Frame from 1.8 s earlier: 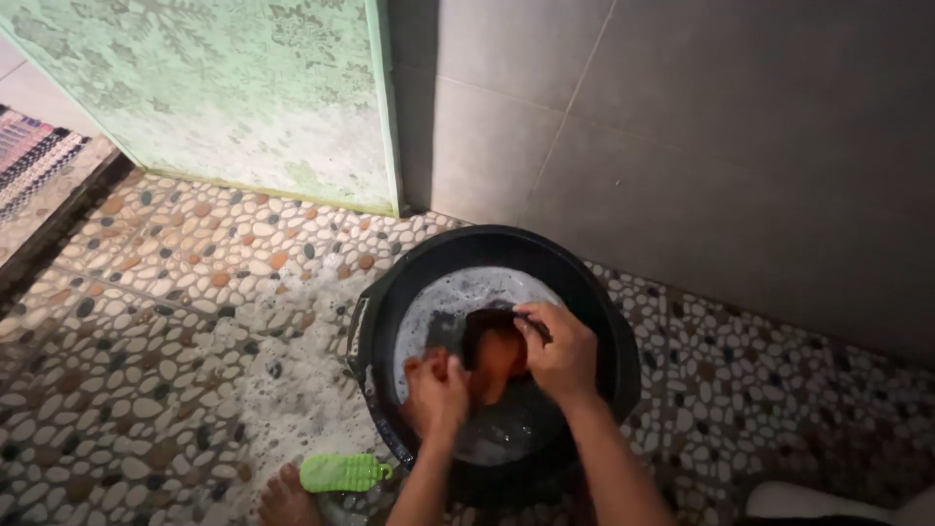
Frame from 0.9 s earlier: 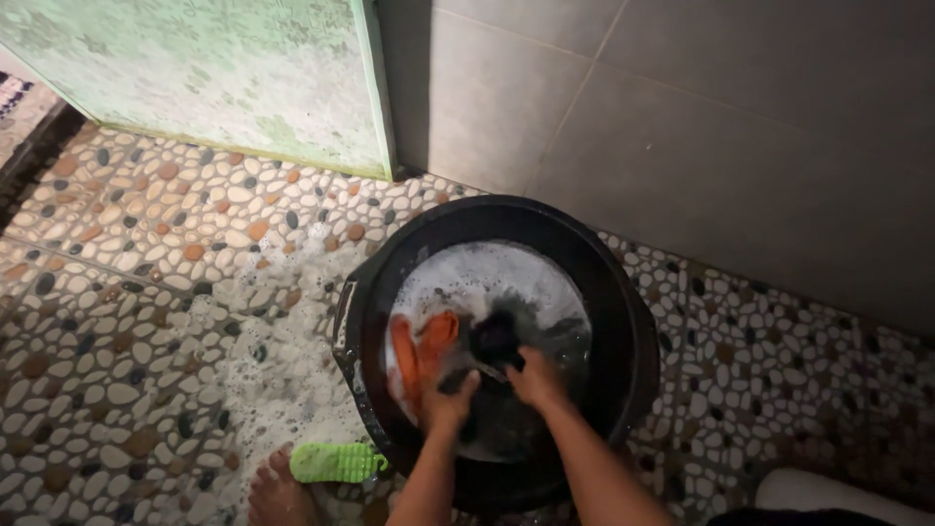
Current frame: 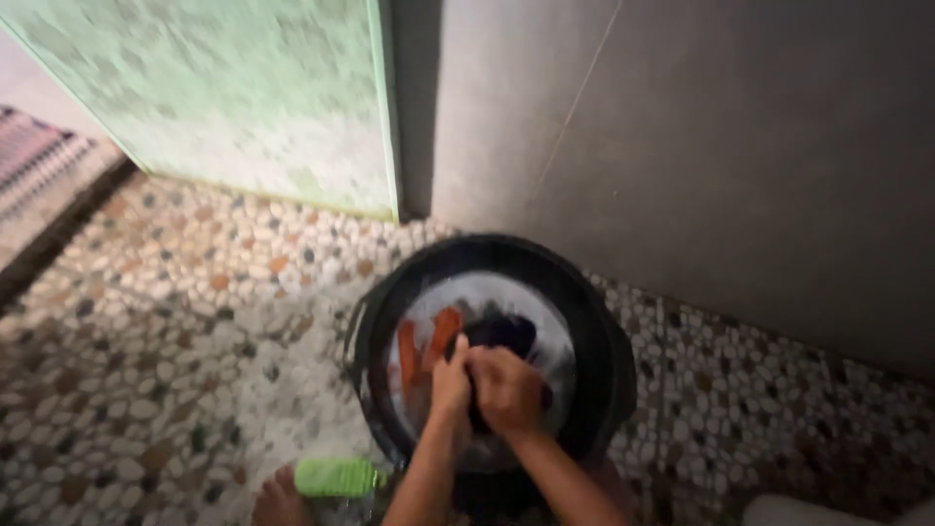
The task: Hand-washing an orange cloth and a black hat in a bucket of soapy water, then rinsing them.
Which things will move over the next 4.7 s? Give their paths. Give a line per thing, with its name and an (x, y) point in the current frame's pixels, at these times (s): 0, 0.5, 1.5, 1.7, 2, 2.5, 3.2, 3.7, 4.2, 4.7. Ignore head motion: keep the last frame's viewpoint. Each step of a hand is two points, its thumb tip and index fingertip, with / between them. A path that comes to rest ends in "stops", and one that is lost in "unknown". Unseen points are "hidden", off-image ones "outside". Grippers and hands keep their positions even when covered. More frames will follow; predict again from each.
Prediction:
black cap: (497, 348) (488, 357) (539, 365) (528, 343) (484, 315) (516, 281) (520, 248) (467, 285) (476, 276) (476, 278)
left hand: (460, 344)/(458, 338) (468, 367)/(471, 360) (504, 353)/(472, 306) (508, 332)/(517, 305) (470, 291)/(468, 285) (422, 291)/(430, 264) (443, 233)/(448, 190) (406, 265)/(435, 248) (420, 260)/(455, 238) (424, 261)/(436, 253)
right hand: (479, 346)/(487, 362) (460, 385)/(461, 393) (581, 335)/(587, 322) (564, 309)/(563, 270) (487, 417)/(519, 322) (608, 307)/(592, 276) (608, 327)/(616, 282) (569, 325)/(571, 289) (600, 299)/(567, 286) (575, 304)/(565, 306)

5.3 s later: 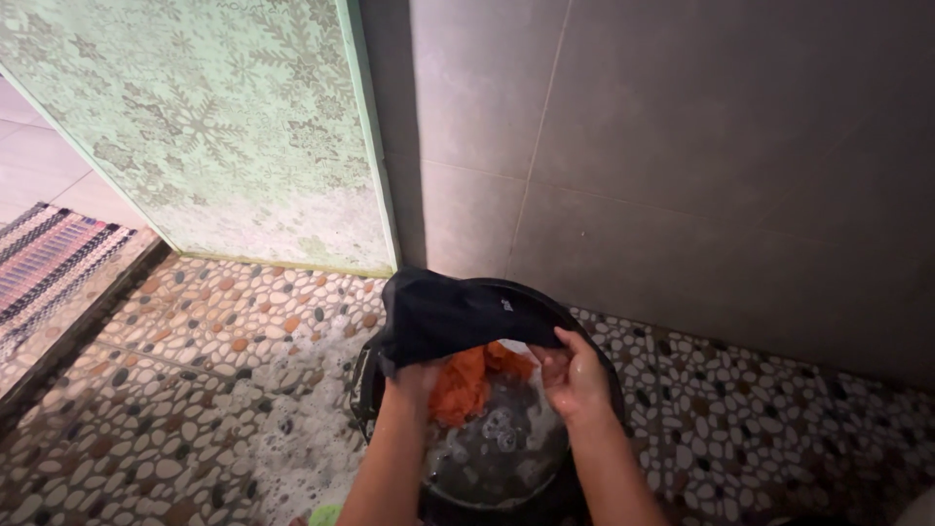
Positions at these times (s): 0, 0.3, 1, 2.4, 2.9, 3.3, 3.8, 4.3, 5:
orange cloth: (467, 380) (467, 380) (467, 380) (467, 380) (467, 380) (436, 336) (430, 355) (377, 258) (457, 347)
black cap: (456, 317) (440, 316) (446, 361) (498, 344) (528, 445) (530, 391) stops
left hand: (411, 304)/(432, 294) (377, 310)/(409, 278) (389, 317)/(420, 300) (447, 372)/(478, 383) (463, 423)/(437, 376) (467, 468)/(464, 468) (459, 424)/(461, 423) (454, 382)/(425, 346) (441, 425)/(435, 412)
right hand: (560, 330)/(545, 328) (543, 351)/(528, 331) (545, 362)/(492, 342) (482, 384)/(478, 369) (550, 420)/(573, 435) (509, 384)/(516, 356) (511, 410)/(511, 404) (482, 345)/(481, 357) (465, 429)/(462, 412)

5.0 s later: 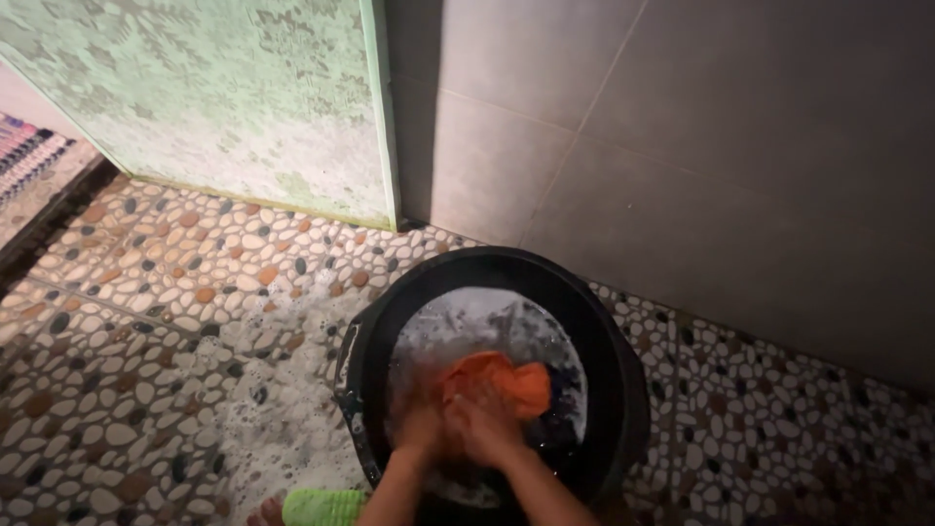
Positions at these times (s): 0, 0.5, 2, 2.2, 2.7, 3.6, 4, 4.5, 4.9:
orange cloth: (494, 386) (470, 396) outside outside outside outside outside hidden outside
left hand: (427, 399)/(421, 382) (439, 401)/(433, 398) (463, 290)/(465, 315) (523, 376)/(525, 379) (472, 348)/(465, 354) (466, 343)/(478, 358) (501, 392)/(499, 405) (471, 337)/(469, 352) (516, 356)/(517, 378)
right hand: (460, 416)/(457, 394) (463, 402)/(464, 398) (469, 365)/(489, 346) (562, 287)/(551, 292) (485, 346)/(490, 357) (482, 362)/(483, 370) (594, 279)/(568, 290) (474, 363)/(483, 357) (543, 316)/(548, 337)

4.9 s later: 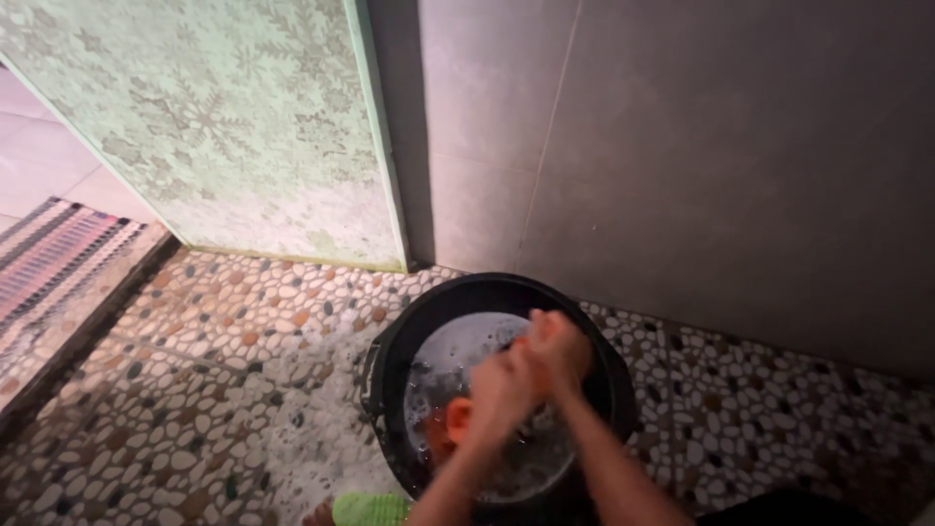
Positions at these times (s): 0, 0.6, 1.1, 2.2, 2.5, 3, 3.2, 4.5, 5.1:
orange cloth: (465, 412) (506, 394) (476, 426) (486, 424) (484, 434) (480, 417) (476, 412) (461, 387) (491, 386)
left hand: (506, 339)/(511, 360) (530, 341)/(529, 359) (485, 333)/(487, 354) (480, 321)/(496, 337) (476, 322)/(485, 353) (473, 329)/(488, 343) (472, 329)/(495, 345) (447, 326)/(472, 346) (483, 320)/(497, 329)
right hand: (525, 311)/(533, 329) (547, 305)/(545, 329) (501, 328)/(505, 340) (507, 306)/(507, 323) (496, 330)/(489, 332) (495, 321)/(500, 332) (487, 328)/(496, 335) (455, 356)/(471, 331) (492, 329)/(491, 310)

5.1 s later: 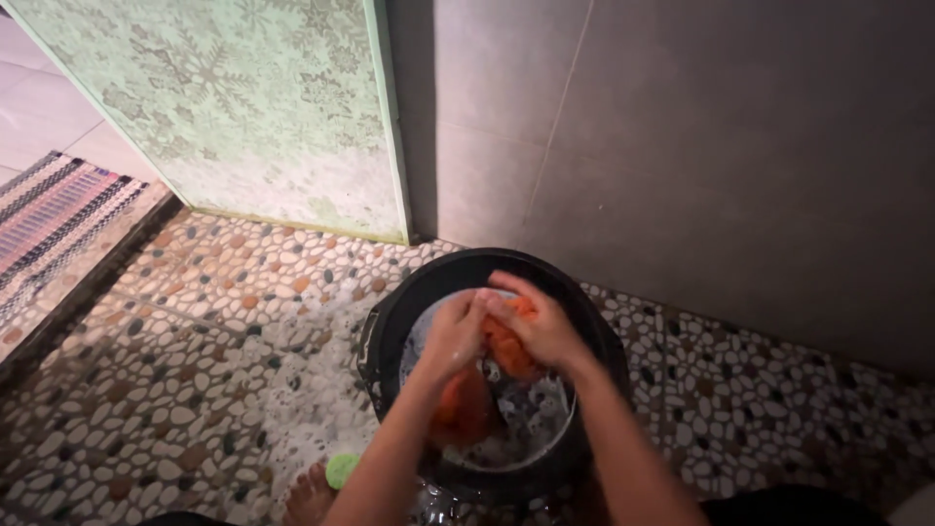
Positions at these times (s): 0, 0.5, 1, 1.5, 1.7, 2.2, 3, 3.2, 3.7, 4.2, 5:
orange cloth: (489, 358) (514, 300) (508, 345) (513, 382) (495, 374) (526, 316) (465, 339) (519, 373) (580, 261) (605, 321) (495, 306)
left hand: (484, 292)/(498, 302) (466, 308)/(480, 329) (493, 303)/(507, 323) (513, 331)/(527, 340) (478, 306)/(495, 315) (486, 329)/(469, 344) (470, 307)/(475, 320) (525, 313)/(526, 340) (471, 320)/(456, 326) (576, 333)/(510, 251) (477, 288)/(469, 254)
right hand: (494, 301)/(493, 282) (567, 261)/(557, 252) (511, 296)/(512, 313) (525, 304)/(530, 301) (494, 323)/(480, 314) (560, 279)/(564, 280) (474, 319)/(483, 330) (547, 281)/(552, 295) (600, 236)/(641, 172) (618, 226)/(635, 95) (522, 354)/(515, 260)

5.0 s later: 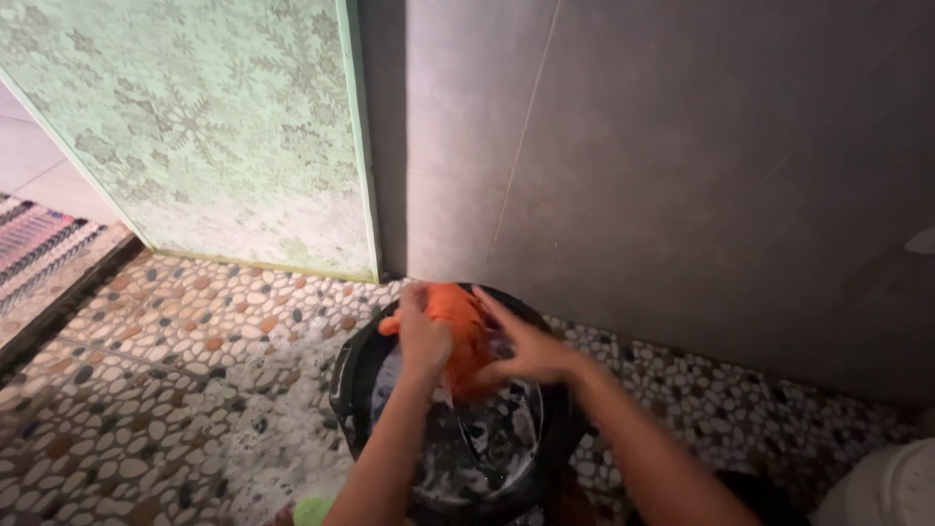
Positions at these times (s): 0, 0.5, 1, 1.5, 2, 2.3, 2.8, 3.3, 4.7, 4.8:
orange cloth: (456, 333) (465, 325) (463, 340) (452, 344) (450, 334) (447, 341) (434, 356) (444, 332) (417, 408) (414, 412)
black cap: (494, 424) (494, 424) (494, 424) (494, 424) (494, 424) (494, 424) (494, 424) (494, 424) (476, 383) (468, 379)
left hand: (438, 317)/(431, 285) (440, 361)/(416, 304) (434, 320)/(443, 320) (444, 305)/(448, 327) (467, 314)/(467, 335) (445, 312)/(437, 300) (381, 308)/(407, 315) (443, 302)/(459, 328) (420, 366)/(406, 354) (419, 372)/(413, 357)
right hand: (481, 375)/(472, 289) (472, 312)/(479, 288) (471, 321)/(493, 311) (444, 393)/(462, 321) (446, 380)/(448, 370) (447, 383)/(456, 340) (427, 398)/(454, 318) (441, 375)/(455, 372) (490, 394)/(499, 384) (477, 388)/(495, 370)

